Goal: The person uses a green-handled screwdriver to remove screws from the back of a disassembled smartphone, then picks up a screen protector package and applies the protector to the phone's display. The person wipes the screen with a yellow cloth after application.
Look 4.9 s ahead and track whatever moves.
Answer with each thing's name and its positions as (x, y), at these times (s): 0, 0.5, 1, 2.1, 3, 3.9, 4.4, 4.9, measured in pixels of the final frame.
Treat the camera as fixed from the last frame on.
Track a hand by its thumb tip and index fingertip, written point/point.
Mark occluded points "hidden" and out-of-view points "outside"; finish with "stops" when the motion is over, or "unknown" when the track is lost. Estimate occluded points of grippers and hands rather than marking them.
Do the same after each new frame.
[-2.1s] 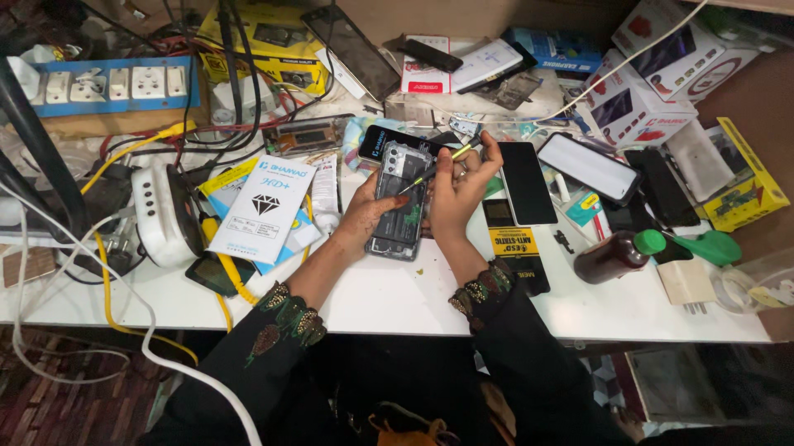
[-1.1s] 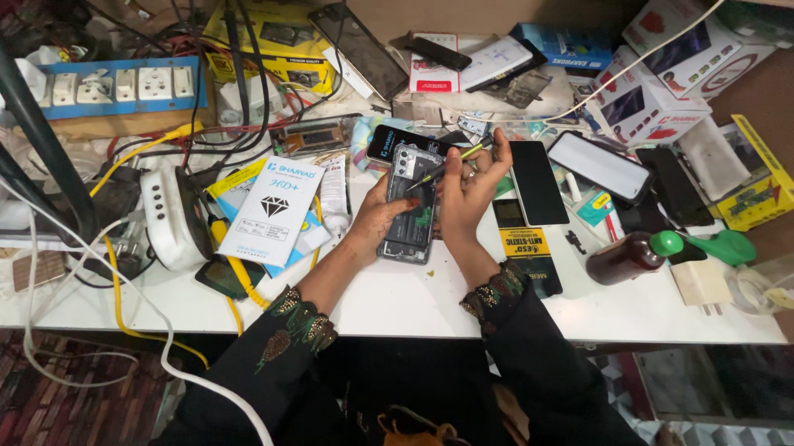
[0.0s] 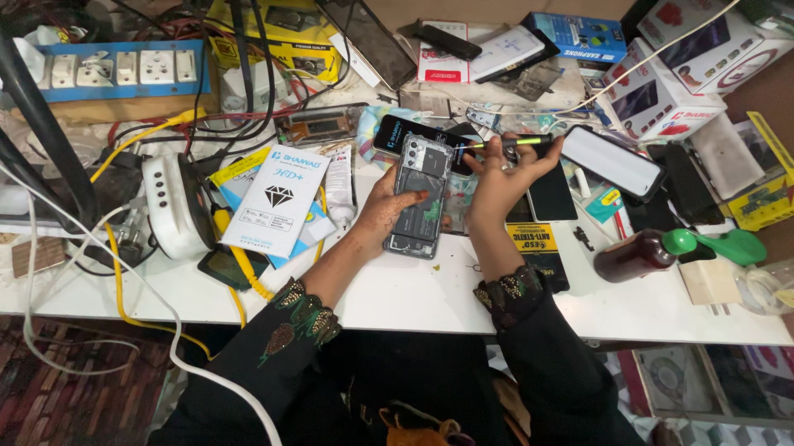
disassembled smartphone with exposed back: (418, 197) (398, 178) (325, 153) (328, 157) (413, 166) (418, 212) (420, 223) (415, 229)
green-handled screwdriver: (502, 142) (506, 139) (413, 162) (383, 205) (382, 234) stops
left hand: (422, 199)/(422, 165) (401, 178)/(396, 142) (330, 149)/(296, 130) (326, 152)/(303, 133) (382, 148)/(389, 134) (388, 156)/(368, 131) (410, 181)/(402, 154) (412, 182)/(406, 161)
right hand: (496, 141)/(560, 138) (500, 135)/(510, 125) (414, 176)/(422, 160) (396, 212)/(391, 205) (439, 174)/(429, 158) (438, 204)/(425, 186) (420, 212)/(428, 188) (422, 205)/(424, 190)

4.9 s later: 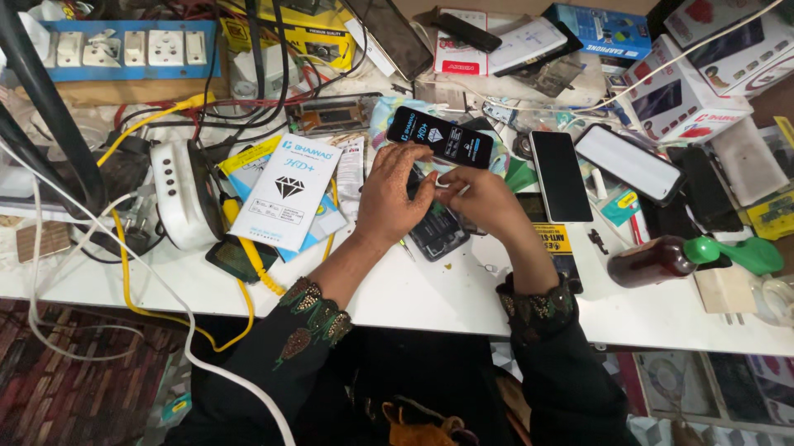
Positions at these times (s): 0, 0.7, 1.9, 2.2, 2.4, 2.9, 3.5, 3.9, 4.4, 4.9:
smartphone with printed HD+ screen protector: (440, 138) (441, 135) (441, 133) (449, 121) (458, 109) (435, 111) (432, 134) (427, 129) (420, 125) (408, 121)
left hand: (433, 175)/(427, 153) (414, 165)/(412, 141) (415, 166)/(417, 143) (417, 166)/(417, 140) (420, 169)/(418, 141) (413, 144)/(417, 130) (411, 142)/(414, 129) (401, 138)/(405, 127) (401, 138)/(401, 119) (398, 139)/(396, 118)
right hand: (440, 198)/(442, 183) (439, 160)/(459, 111) (434, 167)/(454, 112) (441, 158)/(466, 109) (445, 150)/(476, 100) (428, 152)/(456, 103) (481, 120)/(467, 103) (479, 167)/(460, 118) (462, 174)/(459, 121) (454, 164)/(455, 116)

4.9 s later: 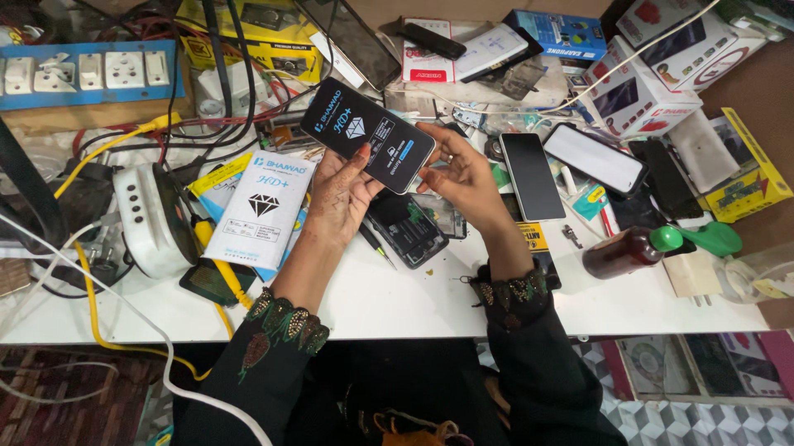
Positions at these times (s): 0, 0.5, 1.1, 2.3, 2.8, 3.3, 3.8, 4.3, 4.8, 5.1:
smartphone with printed HD+ screen protector: (367, 135) (365, 134) (362, 131) (332, 132) stops
left hand: (364, 151)/(361, 131) (361, 149)/(358, 129) (366, 152)/(351, 120) (287, 133)/(339, 107) (294, 135)/(343, 114) (294, 135)/(344, 115) (295, 136)/(344, 118) (297, 136)/(343, 118) (288, 137)/(339, 117) (289, 136)/(340, 116)
right hand: (421, 174)/(418, 127) (422, 171)/(419, 120) (429, 184)/(425, 125) (385, 200)/(379, 149) (378, 201)/(377, 155) (380, 204)/(379, 160) (378, 204)/(380, 169) (379, 204)/(378, 174) (376, 202)/(380, 168) (374, 204)/(376, 166)

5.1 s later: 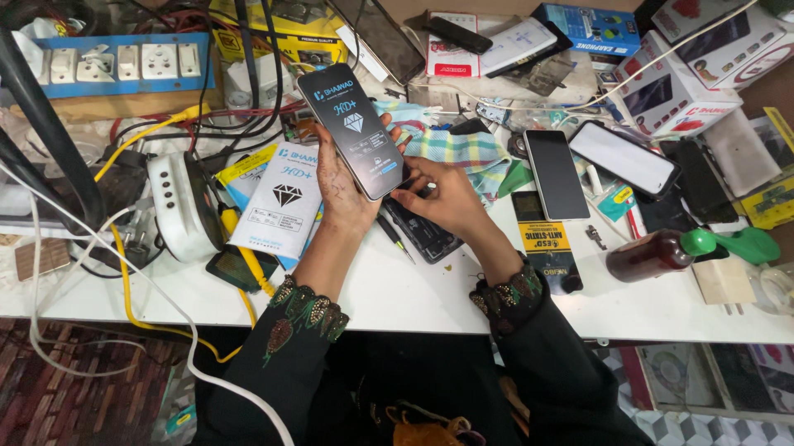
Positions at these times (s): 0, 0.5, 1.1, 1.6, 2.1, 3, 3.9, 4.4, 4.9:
smartphone with printed HD+ screen protector: (354, 130) (356, 132) (353, 132) (352, 133) (350, 132) (377, 139) (394, 152) (390, 147) (397, 150)
left hand: (314, 128)/(365, 109) (316, 129)/(370, 112) (311, 126)/(365, 111) (308, 125)/(365, 113) (309, 125)/(366, 115) (330, 124)/(399, 121) (351, 129)/(422, 143) (344, 124)/(417, 131) (354, 128)/(423, 141)
right hand: (395, 198)/(398, 160) (391, 202)/(401, 159) (392, 195)/(397, 158) (389, 196)/(395, 164) (386, 194)/(395, 166) (437, 149)/(434, 144) (448, 159)/(430, 150) (448, 144)/(435, 140) (455, 142)/(441, 147)

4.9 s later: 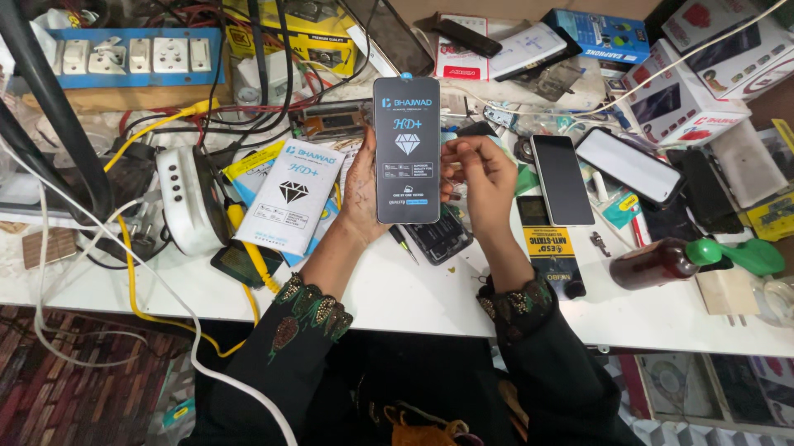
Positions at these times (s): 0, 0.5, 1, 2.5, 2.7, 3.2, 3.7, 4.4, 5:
smartphone with printed HD+ screen protector: (407, 150) (407, 150) (411, 151) (397, 144) (390, 142) (386, 140) (380, 138) (393, 148) (392, 146)
yellow anti-static film sheet: (548, 243) (548, 243) (548, 243) (548, 243) (548, 243) (548, 243) (548, 243) (543, 245) (526, 299)
left hand: (364, 128)/(433, 141) (365, 129)/(434, 141) (370, 129)/(438, 147) (352, 123)/(419, 128) (345, 121)/(417, 127) (338, 123)/(412, 126) (332, 127)/(403, 126) (352, 128)/(420, 135) (350, 127)/(418, 134)
right hand: (465, 144)/(450, 148) (467, 153)/(446, 154) (471, 155)/(451, 156) (467, 153)/(451, 147) (468, 151)/(451, 145) (467, 153)/(451, 146) (510, 135)/(498, 133) (501, 290)/(546, 252) (512, 341)/(533, 296)

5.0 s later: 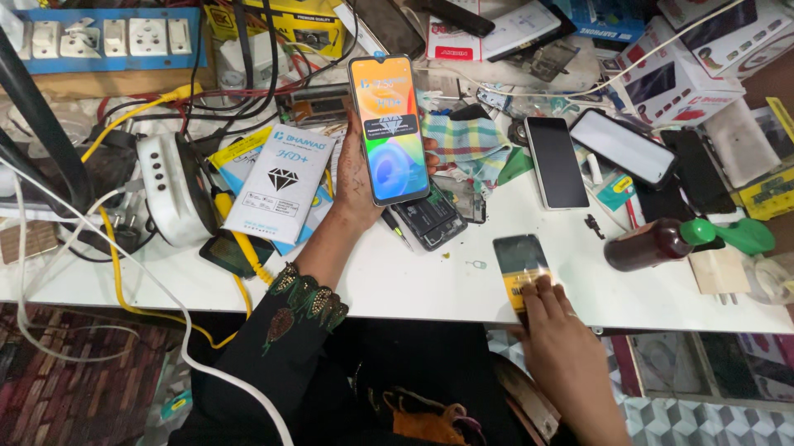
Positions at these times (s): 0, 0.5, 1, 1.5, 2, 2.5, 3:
smartphone with printed HD+ screen protector: (390, 129) (381, 125) (382, 124) (399, 132) (407, 135) (406, 137) (418, 138)
yellow anti-static film sheet: (526, 285) (553, 204) (540, 274) (494, 236) (608, 186) (527, 173) (510, 191)
left hand: (346, 109)/(416, 117) (334, 109)/(405, 110) (333, 108)/(407, 110) (382, 116)/(425, 129) (408, 132)/(434, 136) (407, 132)/(432, 137) (419, 152)/(443, 147)
right hand: (511, 327)/(532, 282) (572, 250)/(600, 225) (553, 223)/(559, 207) (510, 208)/(504, 191) (593, 196)/(602, 162) (548, 154)/(547, 117) (517, 167)/(547, 140)

